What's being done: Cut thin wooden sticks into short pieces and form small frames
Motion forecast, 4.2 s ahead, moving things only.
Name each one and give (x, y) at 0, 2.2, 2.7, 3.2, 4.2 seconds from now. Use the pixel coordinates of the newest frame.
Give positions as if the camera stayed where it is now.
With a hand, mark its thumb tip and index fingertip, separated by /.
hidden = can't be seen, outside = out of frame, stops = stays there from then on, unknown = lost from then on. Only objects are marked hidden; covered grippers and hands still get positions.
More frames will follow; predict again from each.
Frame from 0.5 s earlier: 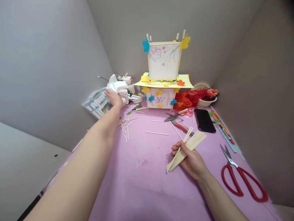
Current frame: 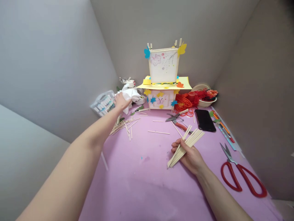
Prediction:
bundle of long wooden sticks: (185, 147) (185, 147) (185, 147) (185, 148) (212, 142)
long thin wooden stick: (158, 132) (158, 132) (158, 132) (158, 132) (183, 143)
right hand: (181, 140)/(177, 143) (181, 140)/(178, 143) (181, 140)/(178, 143) (181, 140)/(178, 143) (211, 130)/(211, 133)

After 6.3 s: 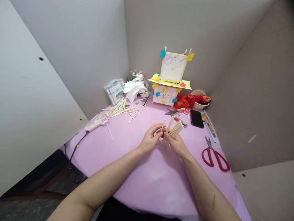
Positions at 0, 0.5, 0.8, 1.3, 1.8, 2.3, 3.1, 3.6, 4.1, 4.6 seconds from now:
bundle of long wooden sticks: (173, 131) (170, 133) (170, 132) (174, 132) (169, 136) (172, 137) (171, 139) (172, 138) (175, 140) (176, 141)
long thin wooden stick: (162, 130) (164, 135) (164, 136) hidden hidden hidden hidden hidden hidden hidden
left hand: (163, 132)/(165, 126) (165, 134)/(170, 130) (163, 136)/(168, 129) (164, 139)/(167, 139) (167, 146)/(171, 143) (168, 147)/(169, 151) (169, 150)/(171, 153) (169, 150)/(172, 153) (168, 147)/(171, 149) (176, 152)/(176, 154)
right hand: (165, 133)/(161, 131) (163, 136)/(158, 133) (163, 137)/(158, 138) (168, 132)/(161, 133) (162, 137)/(154, 134) (165, 137)/(158, 138) (163, 140)/(156, 143) (166, 140)/(159, 145) (169, 137)/(161, 141) (175, 127)/(172, 130)

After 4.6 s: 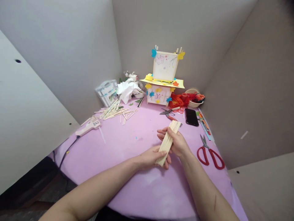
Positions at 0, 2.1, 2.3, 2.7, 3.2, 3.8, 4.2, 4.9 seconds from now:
bundle of long wooden sticks: (168, 143) (127, 106) stops
long thin wooden stick: hidden (127, 125) (128, 123) (129, 124) (116, 122) (111, 121) (114, 116) (117, 118)
left hand: (169, 153)/(170, 155) (125, 123)/(130, 125) (126, 123)/(133, 125) (129, 124)/(135, 127) (118, 122)/(124, 126) (114, 122)/(109, 119) (118, 125)/(112, 118) (134, 124)/(136, 122)
right hand: (167, 127)/(165, 131) (121, 106)/(124, 110) (121, 120)/(125, 122) (123, 101)/(125, 102) (119, 120)/(120, 121) (120, 120)/(122, 120) (119, 116)/(122, 118) (134, 126)/(134, 127)

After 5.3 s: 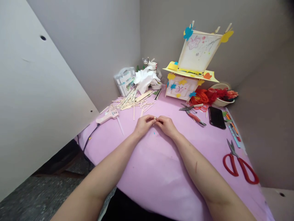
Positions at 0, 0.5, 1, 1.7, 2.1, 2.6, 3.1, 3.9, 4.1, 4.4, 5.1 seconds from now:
short wooden stick piece: (155, 118) (152, 118) (154, 119) (159, 121) (157, 121) (156, 120) (154, 121) (159, 126) (159, 126) (158, 127) (161, 134)
left hand: (156, 121)/(157, 119) (152, 120)/(153, 118) (154, 121)/(156, 120) (159, 124)/(162, 123) (156, 123)/(159, 123) (155, 123)/(157, 124) (157, 120)/(156, 119) (160, 128)/(161, 126) (160, 128)/(161, 126) (159, 128)/(161, 126) (164, 136)/(166, 133)
right hand: (155, 122)/(154, 124) (158, 119)/(156, 120) (157, 120)/(156, 121) (159, 121)/(157, 120) (158, 120)/(156, 120) (158, 120)/(156, 121) (158, 120)/(156, 121) (150, 102)/(148, 103) (143, 101)/(142, 103) (142, 104)/(142, 106) (171, 128)/(168, 128)

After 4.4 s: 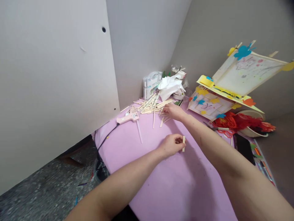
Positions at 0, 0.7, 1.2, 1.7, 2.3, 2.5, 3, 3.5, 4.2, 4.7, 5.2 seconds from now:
short wooden stick piece: (184, 144) (187, 154) (185, 148) (185, 148) (185, 148) (185, 148) (183, 150) stops
short wooden stick piece: hidden hidden hidden hidden hidden hidden (203, 146) (197, 158) (189, 162) stops
left hand: (185, 146)/(187, 144) (191, 158)/(193, 153) (184, 151)/(185, 148) (184, 150)/(185, 150) (184, 151)/(184, 151) (184, 151)/(184, 150) (186, 144)/(186, 139) (187, 149)/(191, 145) (183, 154)/(187, 153) stops
right hand: (165, 112)/(165, 114) (199, 150)/(195, 148) (193, 150)/(190, 148) (191, 148)/(188, 146) (191, 148)/(188, 147) (191, 148)/(189, 145) (203, 146)/(200, 142) (206, 161)/(202, 160) (196, 166)/(192, 165) stops

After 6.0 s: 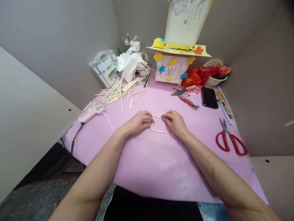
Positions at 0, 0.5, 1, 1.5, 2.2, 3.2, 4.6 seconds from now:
short wooden stick piece: hidden hidden hidden hidden (130, 93) (167, 122) (166, 125)
left hand: (151, 126)/(155, 123) (152, 125)/(155, 123) (151, 122)/(154, 120) (125, 93)/(125, 94) (130, 90)/(130, 93) (165, 121)/(168, 117) (156, 133)/(158, 114)
right hand: (163, 117)/(161, 117) (163, 117)/(160, 117) (170, 114)/(166, 112) (170, 114)/(167, 113) (171, 114)/(168, 113) (168, 121)/(167, 124) (168, 124)/(169, 128)

